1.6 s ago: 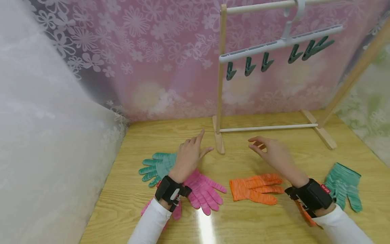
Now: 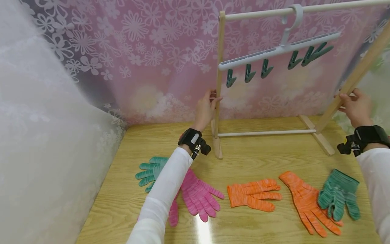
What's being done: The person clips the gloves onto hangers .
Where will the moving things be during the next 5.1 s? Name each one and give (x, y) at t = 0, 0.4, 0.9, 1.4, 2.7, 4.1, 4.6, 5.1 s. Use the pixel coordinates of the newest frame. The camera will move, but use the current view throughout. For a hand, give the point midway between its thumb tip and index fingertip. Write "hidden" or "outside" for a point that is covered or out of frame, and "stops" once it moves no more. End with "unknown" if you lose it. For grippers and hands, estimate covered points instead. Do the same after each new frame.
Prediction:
wooden rack with white rails: (311, 9) (309, 9) (303, 11) (294, 12) (259, 18) (243, 21) stops
gray hanger with green clips: (282, 49) (278, 50) (272, 51) (259, 55) (230, 59) (215, 63) stops
left hand: (222, 95) (222, 94) (214, 96) (206, 98) (178, 104) (168, 108) (166, 113) (156, 122)
right hand: (340, 90) (340, 90) (334, 94) (325, 97) (300, 103) (292, 104) (306, 97) (250, 92)

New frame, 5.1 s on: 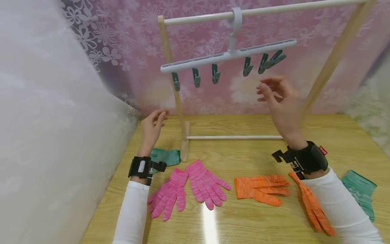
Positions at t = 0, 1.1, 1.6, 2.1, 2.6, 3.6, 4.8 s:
green knit glove: (161, 158) (161, 158) (161, 159) (162, 160) (163, 155) (173, 149) (184, 135)
left hand: (169, 112) (177, 135) (180, 151) (178, 153) (175, 145) (177, 132) (181, 117)
right hand: (263, 84) (179, 83) (178, 83) (178, 86) (179, 88) (180, 90) (181, 90)

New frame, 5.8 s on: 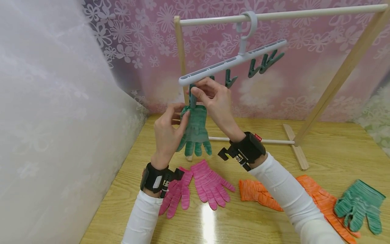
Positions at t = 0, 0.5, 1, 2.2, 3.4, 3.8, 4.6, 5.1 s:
green knit glove: (196, 129) (198, 129) (197, 126) (196, 125) (196, 114) stops
left hand: (190, 110) (190, 107) (189, 105) (187, 105) (184, 121) (176, 131) (186, 161) (185, 170)
right hand: (195, 89) (196, 90) (197, 90) (197, 91) (217, 83) (215, 81) (212, 81) (212, 80)

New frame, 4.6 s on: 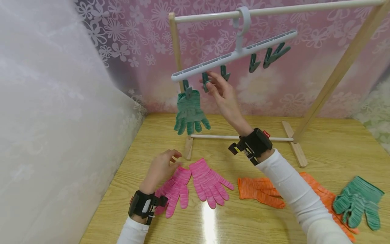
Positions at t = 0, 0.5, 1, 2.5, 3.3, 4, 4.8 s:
pink knit glove: (175, 190) (176, 189) (175, 185) (194, 150) (208, 129) (209, 119) (210, 117)
left hand: (184, 159) (183, 169) (182, 166) (196, 134) (206, 113) (205, 102) (206, 97)

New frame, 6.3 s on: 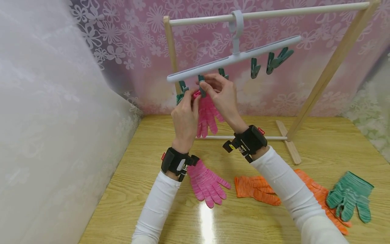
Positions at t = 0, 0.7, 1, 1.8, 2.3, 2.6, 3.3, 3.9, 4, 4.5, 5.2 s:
pink knit glove: (207, 114) (207, 111) (205, 109) (204, 105) stops
pink knit glove: (207, 183) (207, 183) (207, 183) (207, 183) (207, 183) (207, 183) (208, 181) (209, 181) (209, 181) (213, 175) (213, 167)
left hand: (202, 94) (202, 97) (200, 100) (198, 119) (198, 132) (195, 147) (196, 168) (196, 170) (196, 169) (203, 160) (209, 148)
right hand: (204, 81) (207, 84) (209, 91) (226, 77) (223, 72) (222, 72) stops

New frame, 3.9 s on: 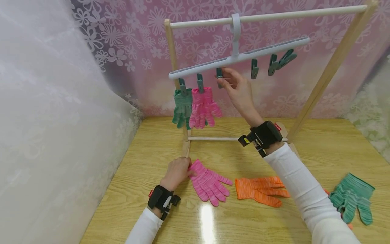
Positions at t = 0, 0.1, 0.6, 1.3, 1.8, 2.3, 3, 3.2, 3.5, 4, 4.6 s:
pink knit glove: (209, 182) (209, 182) (213, 176) (213, 168) (213, 152) (215, 132) (219, 118) (219, 116) (221, 114) (222, 112) (219, 110)
left hand: (196, 171) (197, 171) (203, 162) (209, 149) (212, 135) (212, 116) (214, 99) (213, 98) (214, 95) (213, 91) (212, 88)

